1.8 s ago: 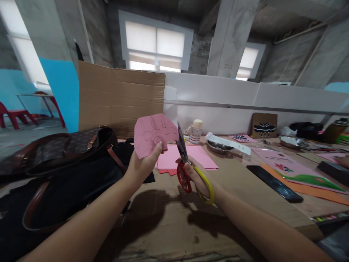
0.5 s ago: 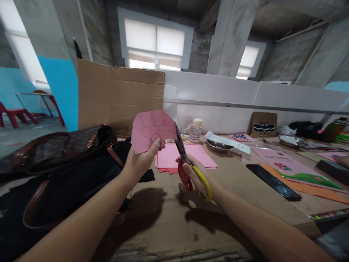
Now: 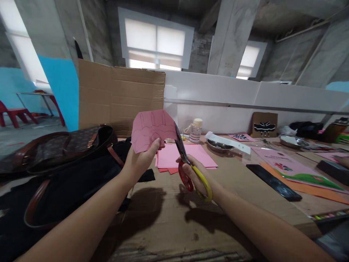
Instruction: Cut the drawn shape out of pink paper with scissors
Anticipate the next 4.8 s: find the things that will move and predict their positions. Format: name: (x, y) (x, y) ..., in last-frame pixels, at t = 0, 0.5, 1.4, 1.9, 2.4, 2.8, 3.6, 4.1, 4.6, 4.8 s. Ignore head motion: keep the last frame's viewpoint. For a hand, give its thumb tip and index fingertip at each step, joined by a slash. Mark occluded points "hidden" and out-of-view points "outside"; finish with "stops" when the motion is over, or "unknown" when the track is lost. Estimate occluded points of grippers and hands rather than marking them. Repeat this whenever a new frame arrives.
pink paper with drawn shape: (154, 130) (152, 129) (154, 129) (153, 128) (153, 127) (153, 125) (157, 123) (154, 122) stops
scissors with yellow and red handles: (187, 161) (186, 161) (186, 161) (186, 161) (186, 162) (185, 162) (185, 163) (184, 163) (183, 163) (182, 167)
left hand: (160, 138)/(161, 142) (159, 137)/(160, 142) (160, 137)/(162, 142) (160, 138)/(161, 143) (158, 137)/(158, 143) (156, 135)/(157, 142) (154, 135)/(157, 142) (154, 133)/(156, 140) (154, 133)/(156, 140) (151, 131)/(151, 136)
right hand: (182, 164)/(177, 162) (182, 164)/(177, 163) (183, 164)/(177, 162) (184, 165)/(177, 163) (182, 165)/(177, 164) (180, 165)/(177, 164) (179, 166)/(176, 165) (177, 167)/(176, 166) (177, 168)/(176, 168) (179, 173)/(174, 171)

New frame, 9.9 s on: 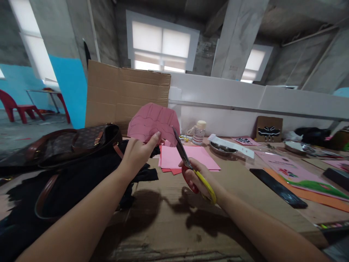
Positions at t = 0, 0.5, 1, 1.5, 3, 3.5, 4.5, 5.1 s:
pink paper with drawn shape: (155, 124) (155, 122) (154, 121) (154, 121) (177, 140) (173, 155) (161, 143) (164, 146)
scissors with yellow and red handles: (189, 164) (188, 166) (188, 167) (187, 167) (203, 156) (198, 157) stops
small pink paper scrap: hidden hidden hidden hidden hidden hidden (184, 150) (182, 190)
left hand: (160, 132)/(162, 140) (158, 132)/(161, 136) (158, 132)/(160, 136) (158, 131)/(159, 136) (181, 149)/(181, 154) (173, 149)/(173, 145) (162, 138)/(160, 136) (166, 140)/(165, 139)
right hand: (183, 169)/(180, 167) (182, 170)/(180, 169) (181, 171)/(180, 170) (181, 172)/(180, 172) (191, 159)/(193, 156) (188, 163)/(190, 156) (188, 162)/(186, 157) (189, 166)/(188, 157)

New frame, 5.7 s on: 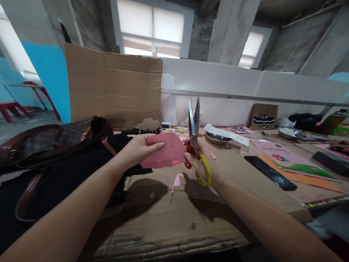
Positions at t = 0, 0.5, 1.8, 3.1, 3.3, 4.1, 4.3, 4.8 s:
pink paper with drawn shape: (164, 150) (143, 126) (146, 131) (148, 134) (148, 134) (147, 134) (148, 131) (148, 130)
scissors with yellow and red handles: (195, 146) (186, 150) (181, 154) stops
left hand: (169, 143)/(167, 144) (141, 119)/(140, 118) (145, 123)/(144, 123) (148, 126)/(147, 126) (149, 127)/(147, 126) (146, 129)/(145, 124) (146, 127)/(143, 119) (147, 123)/(146, 120)
right hand: (183, 151)/(185, 146) (176, 157)/(176, 151) (173, 161)/(173, 156) stops

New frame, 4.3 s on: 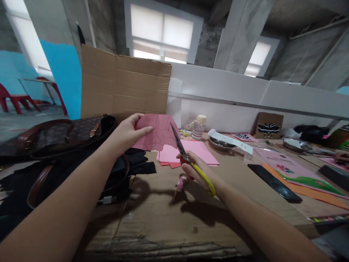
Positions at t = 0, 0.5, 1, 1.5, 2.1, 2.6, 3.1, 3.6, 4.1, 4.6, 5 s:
right hand: (180, 164)/(178, 159) (179, 165)/(178, 159) (181, 163)/(178, 158) (181, 162)/(178, 158) (180, 163)/(178, 159) (179, 164)/(177, 160) (178, 165)/(177, 161) (177, 165)/(177, 162) (177, 167)/(177, 164) (176, 170)/(177, 165) (177, 170)/(176, 166)

